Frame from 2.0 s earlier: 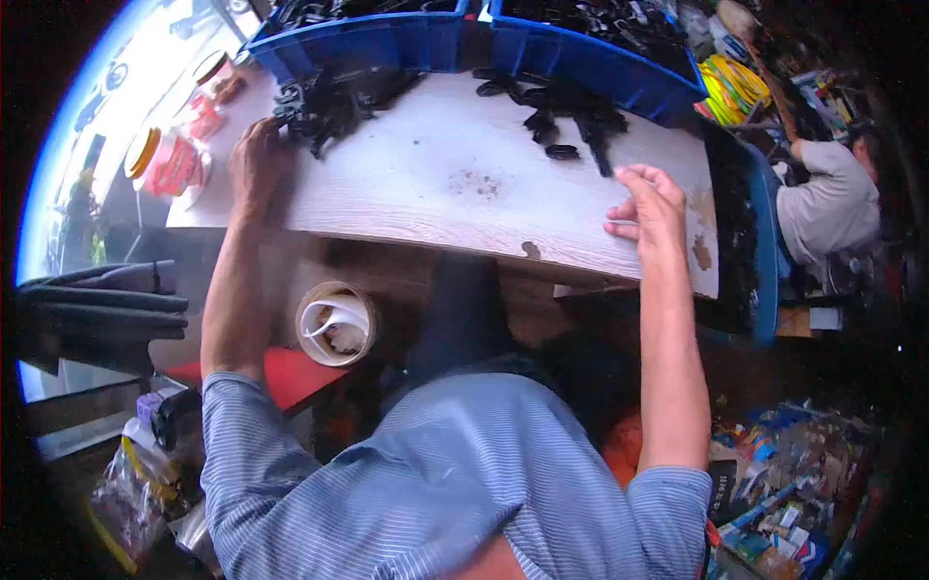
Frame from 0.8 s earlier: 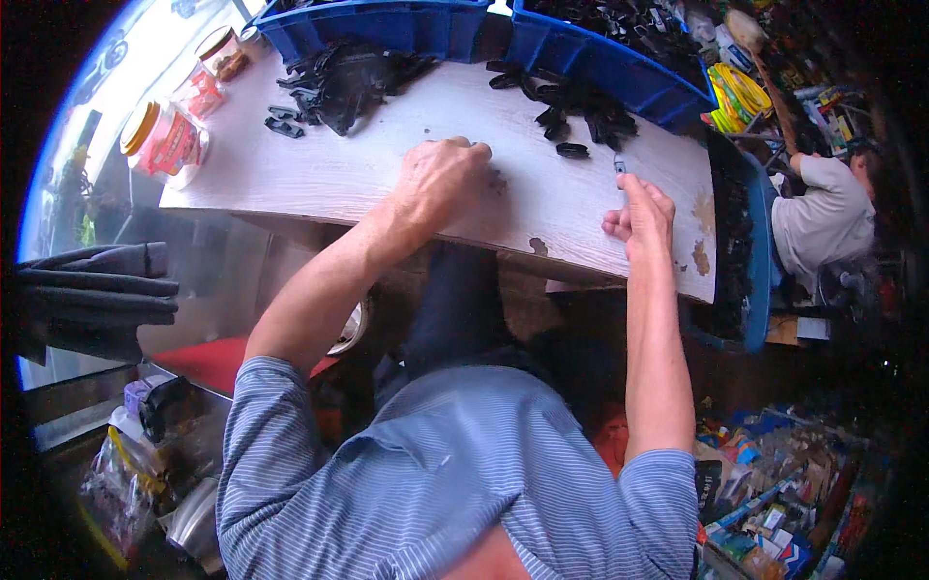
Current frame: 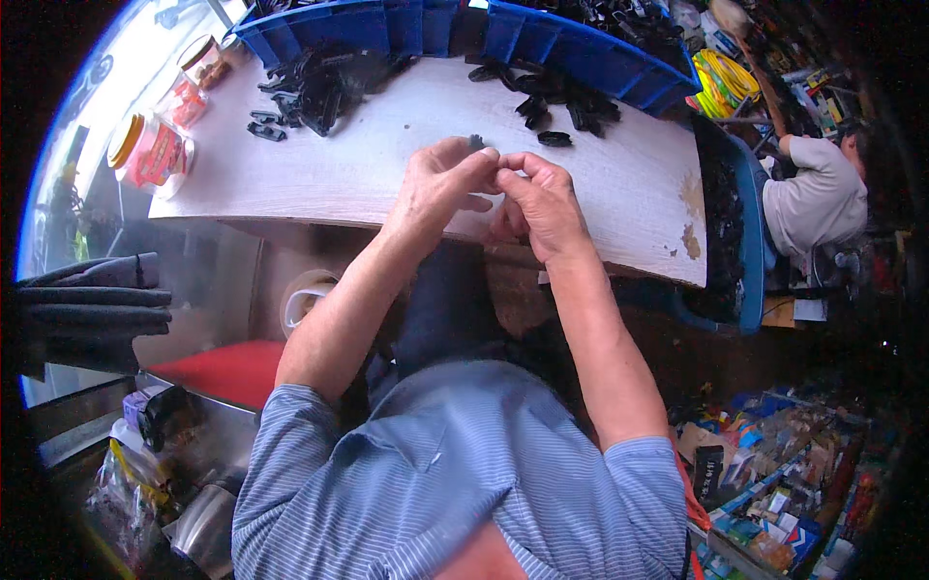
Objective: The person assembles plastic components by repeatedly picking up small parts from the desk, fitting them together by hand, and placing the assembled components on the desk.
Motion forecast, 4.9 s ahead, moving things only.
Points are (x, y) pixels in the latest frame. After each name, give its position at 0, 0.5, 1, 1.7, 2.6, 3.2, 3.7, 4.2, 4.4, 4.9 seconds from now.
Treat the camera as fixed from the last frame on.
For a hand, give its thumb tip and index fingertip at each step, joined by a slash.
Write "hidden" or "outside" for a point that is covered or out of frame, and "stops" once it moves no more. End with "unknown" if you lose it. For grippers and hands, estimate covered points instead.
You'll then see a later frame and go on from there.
black plastic clip base: (476, 142) (463, 143) (479, 148) (479, 159) (467, 158) (470, 160) (590, 139) hidden hidden hidden
black plastic clip lever: (553, 139) (553, 139) (553, 139) (553, 139) (553, 139) (553, 139) (553, 139) (553, 139) (549, 139) (495, 147)
black plastic clip base: hidden hidden hidden hidden hidden hidden hidden (443, 170) (478, 165) (473, 161)
left hand: (492, 149)/(491, 156) (461, 155)/(445, 141) (471, 169)/(472, 148) (461, 185)/(475, 157) (455, 174)/(456, 152) (451, 195)/(463, 157) (277, 140)/(265, 126) (412, 186)/(427, 170) (449, 180)/(467, 162) (457, 153)/(447, 135)
right hand: (496, 171)/(488, 167) (510, 151)/(512, 158) (495, 149)/(501, 160) (493, 147)/(504, 163) (482, 143)/(497, 161) (483, 145)/(500, 159) (609, 145)/(595, 161) (597, 147)/(609, 137) (554, 146)/(568, 133) (513, 165)/(516, 166)

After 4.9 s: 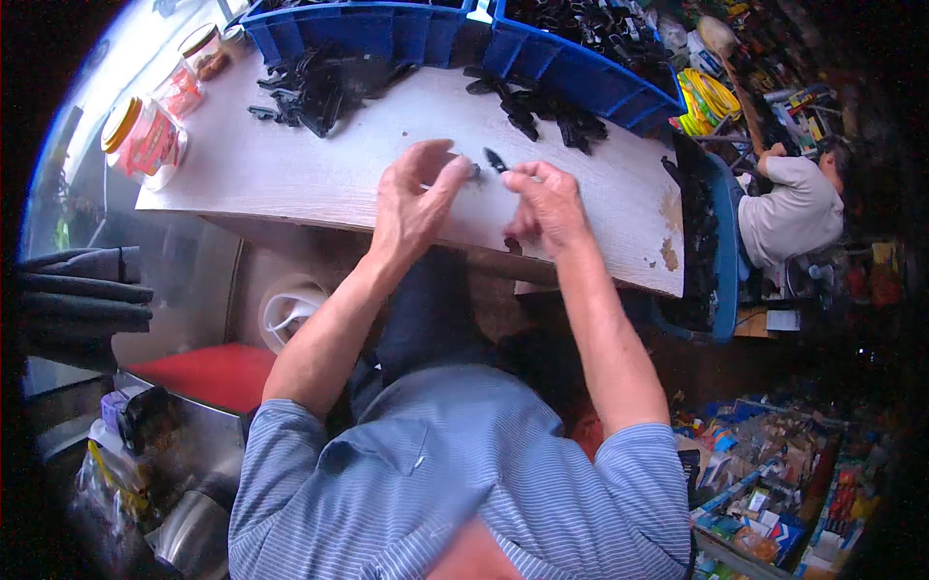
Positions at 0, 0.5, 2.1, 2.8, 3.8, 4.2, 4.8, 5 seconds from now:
black plastic clip lever: (495, 159) (466, 174) hidden hidden hidden hidden hidden hidden
black plastic clip base: (472, 171) (446, 152) (598, 163) hidden hidden hidden hidden hidden
black plastic clip base: hidden hidden hidden (399, 129) (476, 154) (452, 160) (449, 160) (473, 158)
black plastic clip lever: hidden hidden hidden hidden (485, 155) (459, 159) (455, 158) (480, 156)
left hand: (458, 162)/(448, 145) (440, 163)/(444, 144) (336, 119)/(330, 90) (382, 141)/(380, 126) (469, 151)/(469, 150) (433, 171)/(444, 153) (434, 175)/(443, 155) (454, 157)/(456, 135)
right hand: (509, 177)/(510, 178) (479, 163)/(478, 174) (612, 164)/(599, 176) (578, 149)/(589, 146) (486, 160)/(486, 158) (465, 153)/(473, 165) (467, 147)/(480, 162) (488, 142)/(484, 165)

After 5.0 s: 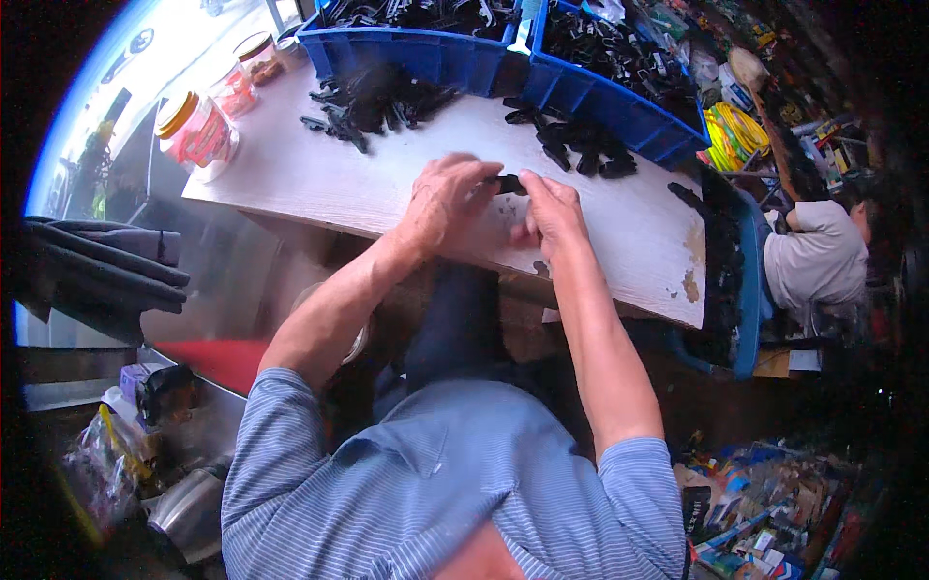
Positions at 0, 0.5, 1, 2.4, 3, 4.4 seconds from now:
black plastic clip base: (507, 184) (683, 216) hidden hidden hidden hidden
black plastic clip base: hidden (468, 116) (485, 156) (498, 166) (497, 179) hidden
black plastic clip lever: hidden hidden hidden (617, 192) (636, 209) (636, 209)
left hand: (488, 182)/(491, 162) (447, 133)/(460, 115) (467, 164)/(481, 137) (485, 177)/(485, 162) (536, 225)/(536, 184) (486, 192)/(496, 175)
right hand: (520, 170)/(517, 191) (691, 220)/(677, 228) (618, 177)/(629, 173) (617, 188)/(626, 191) (598, 197)/(599, 205) (507, 170)/(505, 177)

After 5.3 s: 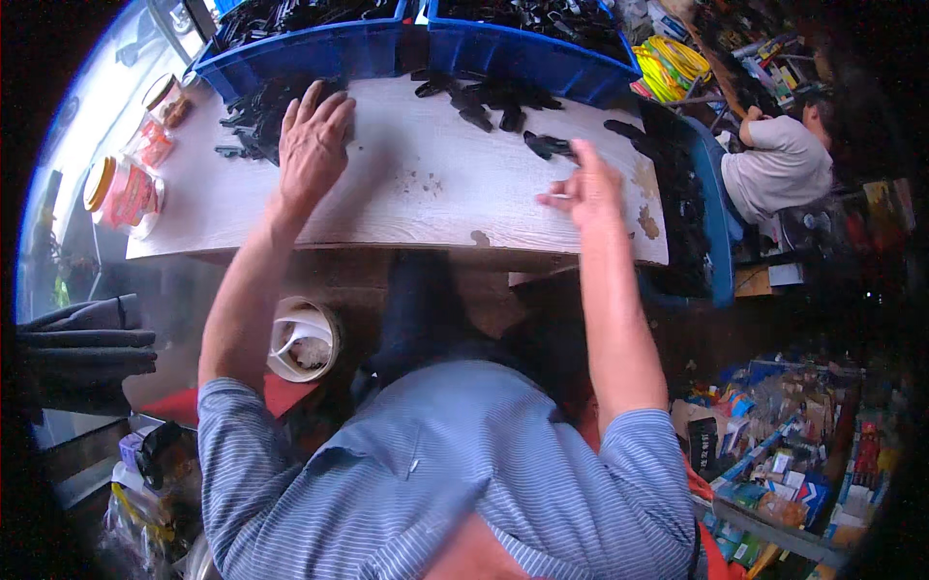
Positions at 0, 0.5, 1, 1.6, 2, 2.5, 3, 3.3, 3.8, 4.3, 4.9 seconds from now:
black plastic clip base: hidden hidden (446, 144) (447, 144) (444, 152) (483, 150) (519, 150) hidden hidden hidden hidden
black plastic clip lever: (569, 154) (568, 153) (562, 164) (498, 154) (448, 149) hidden hidden hidden hidden hidden hidden
black plastic clip lever: (537, 145) (537, 145) (537, 145) (537, 145) (537, 145) (537, 145) (537, 145) (537, 145) (528, 138) (442, 141) (422, 145)
black plastic clip base: hidden hidden hidden hidden hidden hidden hidden (348, 134) (435, 154) (450, 161) (425, 156)
left hand: (338, 129)/(354, 103) (423, 166)/(430, 127) (423, 160)/(430, 135) (447, 150)/(450, 152) (436, 167)/(435, 147) (443, 179)/(438, 159) (336, 127)/(339, 106) (338, 133)/(345, 119) (421, 187)/(429, 151) (438, 149)/(435, 147) (407, 160)/(415, 140)
right hand: (574, 140)/(567, 155) (578, 157)/(588, 157) (561, 160)/(565, 166) (457, 162)/(454, 159) (452, 137)/(460, 149) (452, 143)/(465, 155) (545, 138)/(539, 155) (639, 154)/(635, 165) (531, 151)/(542, 151) (459, 153)/(452, 160) (431, 142)/(438, 151)

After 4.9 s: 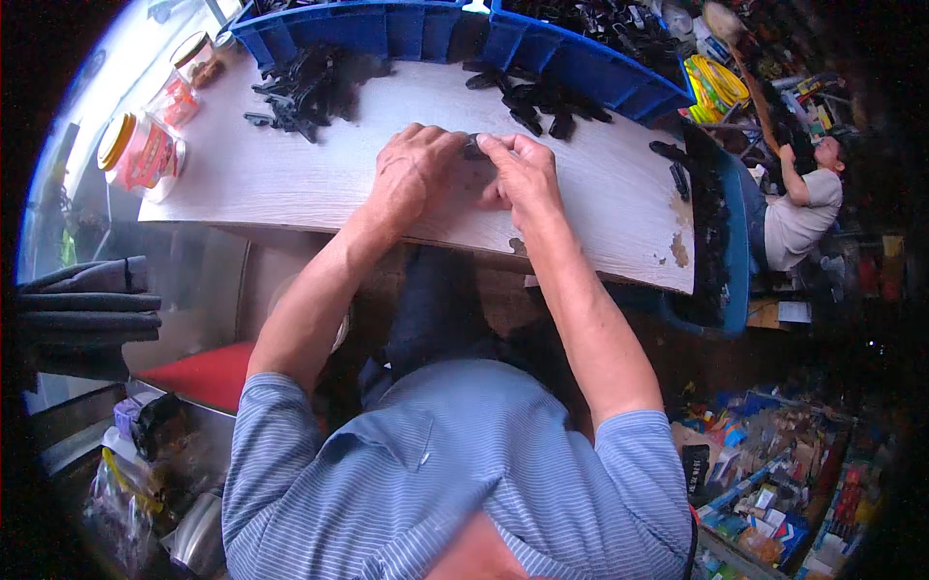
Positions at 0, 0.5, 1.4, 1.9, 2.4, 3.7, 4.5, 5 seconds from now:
black plastic clip base: (470, 151) hidden hidden (492, 148) (647, 161) hidden hidden hidden
black plastic clip lever: hidden hidden hidden hidden hidden (567, 132) (485, 154) hidden
left hand: (452, 152)/(462, 132) (461, 172)/(476, 149) (478, 171)/(486, 143) (487, 174)/(486, 143) (351, 127)/(364, 95) (473, 193)/(499, 165) (469, 166)/(477, 145) (469, 191)/(479, 160)
right hand: (480, 137)/(484, 148) (488, 147)/(500, 153) (498, 134)/(508, 149) (503, 133)/(506, 149) (664, 164)/(651, 177) (571, 131)/(581, 139) (493, 146)/(496, 160) (492, 156)/(502, 165)

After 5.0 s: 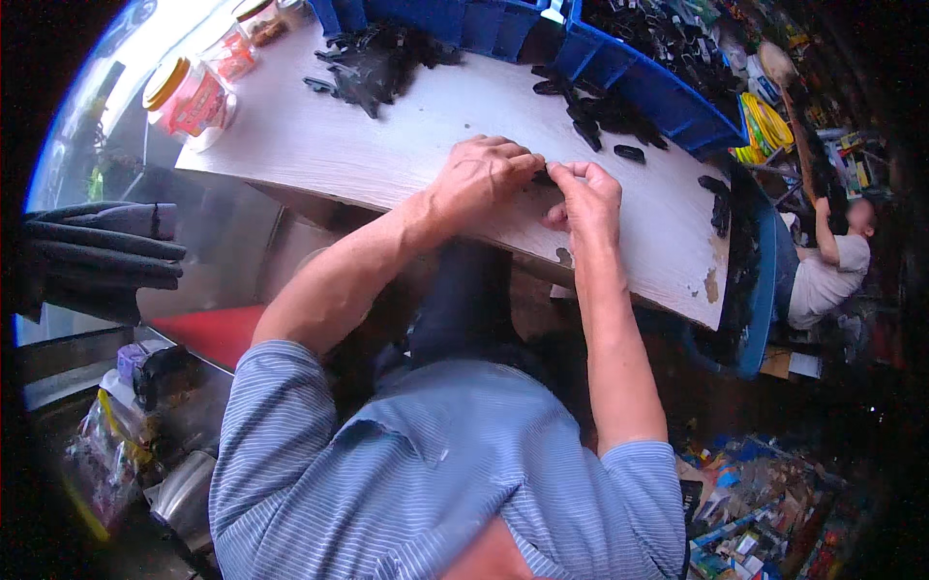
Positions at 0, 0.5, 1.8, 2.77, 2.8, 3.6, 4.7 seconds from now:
black plastic clip base: (541, 177) (532, 172) (670, 192) hidden hidden hidden hidden
black plastic clip lever: (629, 152) (629, 152) (629, 152) (624, 146) (625, 148) (541, 166) hidden
black plastic clip base: hidden hidden hidden (537, 163) (538, 166) (533, 173) (637, 186)
black plastic clip base: hidden hidden hidden (443, 105) (443, 105) (443, 105) (478, 121)
left hand: (523, 193)/(538, 165) (515, 179)/(529, 163) (415, 98)/(413, 81) (513, 174)/(523, 156) (515, 177)/(525, 157) (517, 175)/(526, 159) (458, 133)/(479, 105)
right hand: (551, 163)/(558, 173) (541, 162)/(549, 171) (674, 191)/(671, 200) (624, 160)/(633, 159) (626, 161)/(634, 163) (543, 159)/(543, 173) (640, 184)/(641, 189)

